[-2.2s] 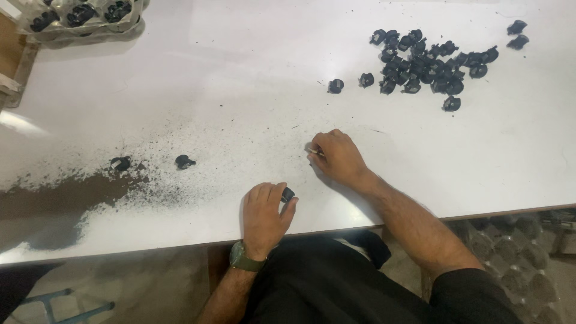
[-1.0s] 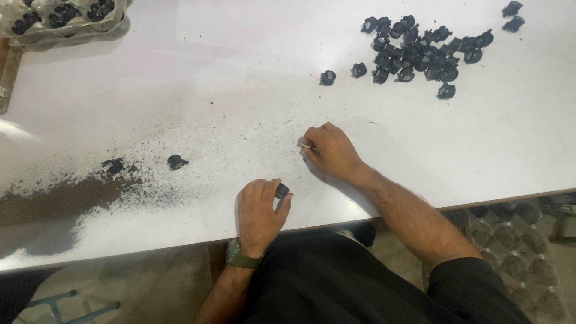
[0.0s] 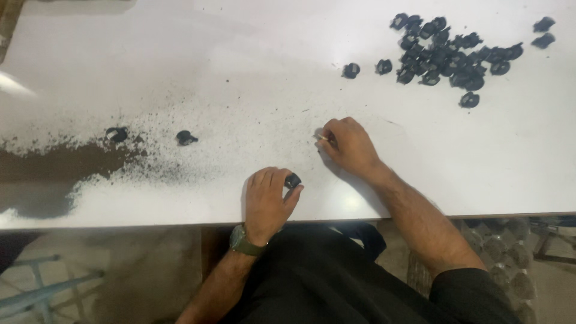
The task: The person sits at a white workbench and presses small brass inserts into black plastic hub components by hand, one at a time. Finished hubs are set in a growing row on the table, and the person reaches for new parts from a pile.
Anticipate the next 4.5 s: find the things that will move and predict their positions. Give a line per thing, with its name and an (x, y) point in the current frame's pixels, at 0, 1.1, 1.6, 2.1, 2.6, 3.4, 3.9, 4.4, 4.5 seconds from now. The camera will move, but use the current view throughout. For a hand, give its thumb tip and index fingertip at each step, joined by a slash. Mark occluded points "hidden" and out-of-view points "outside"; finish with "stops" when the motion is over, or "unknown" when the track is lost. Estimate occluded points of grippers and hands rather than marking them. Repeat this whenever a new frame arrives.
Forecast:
small blade knife with yellow tape: (324, 138) (326, 146) (323, 208) (313, 212) (311, 212) (313, 221) (312, 216) (319, 178) (311, 180)
small black plastic bobbin: (292, 181) (297, 183) (305, 191) stops
left hand: (300, 187)/(289, 173) (294, 194)/(291, 185) (297, 198)/(297, 193) (297, 207)/(293, 198) (297, 211)/(296, 208) (293, 206)/(293, 201) (293, 205)/(294, 200) (296, 205)/(287, 189) (295, 203)/(288, 184)
right hand: (321, 143)/(327, 136) (328, 151)/(329, 140) (321, 209)/(328, 201) (309, 211)/(312, 203) (306, 211)/(308, 202) (308, 216)/(310, 213) (307, 208)/(305, 205) (313, 206)/(315, 186) (307, 209)/(308, 186)

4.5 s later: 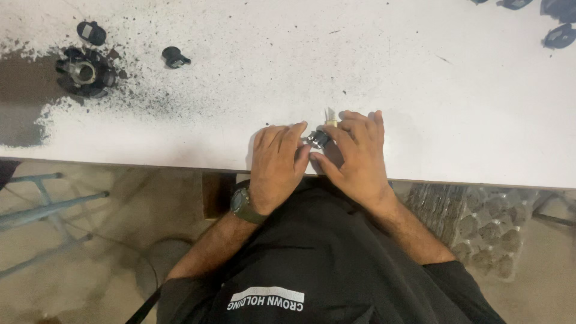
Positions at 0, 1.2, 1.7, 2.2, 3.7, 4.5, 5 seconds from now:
small blade knife with yellow tape: (331, 122) (335, 132) (342, 173) (349, 164) (343, 133) (342, 169) (341, 172)
small black plastic bobbin: (319, 139) (324, 148) (329, 149) (331, 143) (327, 145) stops
left hand: (308, 148)/(303, 125) (310, 154)/(305, 150) (318, 158)/(309, 156) (319, 155)/(313, 150) (315, 157)/(317, 149) (317, 162)/(317, 156) (318, 158)/(316, 156)
right hand: (321, 155)/(327, 129) (326, 159)/(330, 139) (336, 165)/(338, 162) (345, 153)/(346, 151) (329, 158)/(336, 139) (334, 167)/(338, 157) (333, 166)/(337, 160)

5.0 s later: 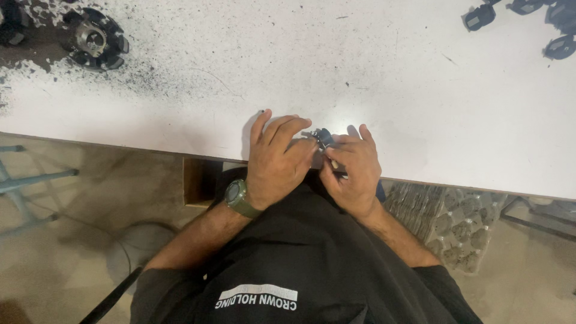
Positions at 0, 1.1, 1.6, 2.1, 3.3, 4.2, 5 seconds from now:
small blade knife with yellow tape: (334, 164) (336, 152) (338, 127) (341, 132) (338, 133) (334, 137) (337, 134)
small black plastic bobbin: (323, 138) (323, 140) (323, 140) (323, 144) (325, 144) (317, 151) (322, 149)
right hand: (326, 157)/(331, 151) (336, 156)/(333, 152) (323, 154)/(331, 135) (322, 156)/(332, 139) (320, 157)/(334, 143) (319, 164)/(328, 149) (325, 161)/(330, 142)

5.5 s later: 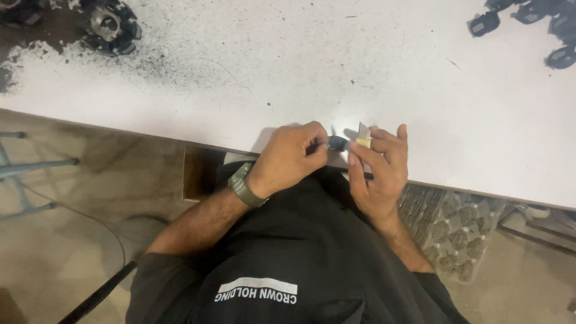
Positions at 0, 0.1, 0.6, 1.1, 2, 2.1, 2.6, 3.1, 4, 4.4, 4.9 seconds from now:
small blade knife with yellow tape: (364, 140) (359, 146) (347, 172) (346, 171) (350, 171) (349, 171) (351, 168) (351, 168) (351, 155) (351, 164) (350, 165)
right hand: (348, 154)/(352, 144) (351, 159)/(357, 151) (340, 166)/(344, 160) (340, 165)/(342, 158) (343, 164)/(346, 158) (342, 164)/(346, 158) (342, 164)/(345, 155) (343, 164)/(348, 157) (347, 161)/(352, 154) (343, 160)/(353, 151) (342, 161)/(349, 152)

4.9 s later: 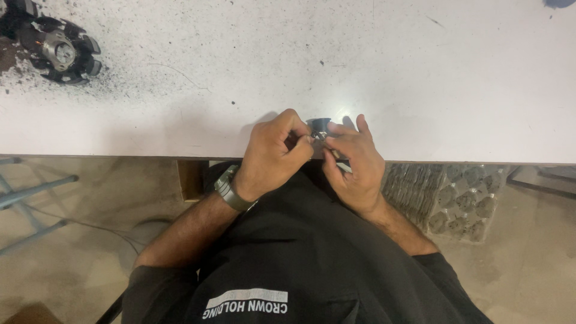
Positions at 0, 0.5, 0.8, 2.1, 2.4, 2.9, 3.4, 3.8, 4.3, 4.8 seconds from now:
small blade knife with yellow tape: (335, 153) (337, 150) (335, 147) (417, 76) (368, 82) (333, 102) (330, 107) (319, 148) (320, 154) (317, 153)
small black plastic bobbin: hidden hidden hidden hidden (264, 81) (310, 119) (308, 123) (305, 125) stops
right hand: (326, 149)/(331, 139) (331, 148)/(329, 138) (334, 151)/(337, 142) (412, 85)/(425, 68) (357, 116)/(358, 95) (305, 133)/(322, 114) (306, 137)/(321, 119) (316, 150)/(322, 141) (312, 147)/(314, 140) (311, 149)/(315, 145)

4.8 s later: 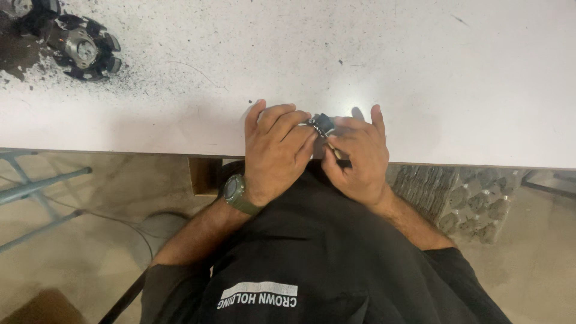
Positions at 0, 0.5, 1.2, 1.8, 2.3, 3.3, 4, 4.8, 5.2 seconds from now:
small blade knife with yellow tape: (335, 151) (334, 154) (331, 149) (337, 104) (339, 109) (341, 157) (443, 85) (415, 106) (374, 139)
black spoked hub with metal centre: (22, 9) (22, 9) (22, 9) (22, 9) (22, 9) (22, 9) (21, 13) (262, 33) (262, 33)
black spoked hub with metal centre: outside outside outside outside outside hidden outside (287, 121) (311, 135)
left hand: (312, 135)/(310, 132) (310, 136)/(312, 131) (307, 134)/(311, 128) (309, 127)/(309, 115) (312, 136)/(314, 131) (317, 141)/(309, 137) (69, 9)/outside (297, 148)/(276, 76) (323, 165)/(307, 110)
right hand: (328, 147)/(333, 143) (331, 145)/(332, 146) (328, 143)/(325, 139) (322, 139)/(331, 111) (322, 139)/(331, 120) (332, 149)/(337, 145) (443, 92)/(459, 87) (410, 113)/(428, 102) (370, 141)/(386, 134)

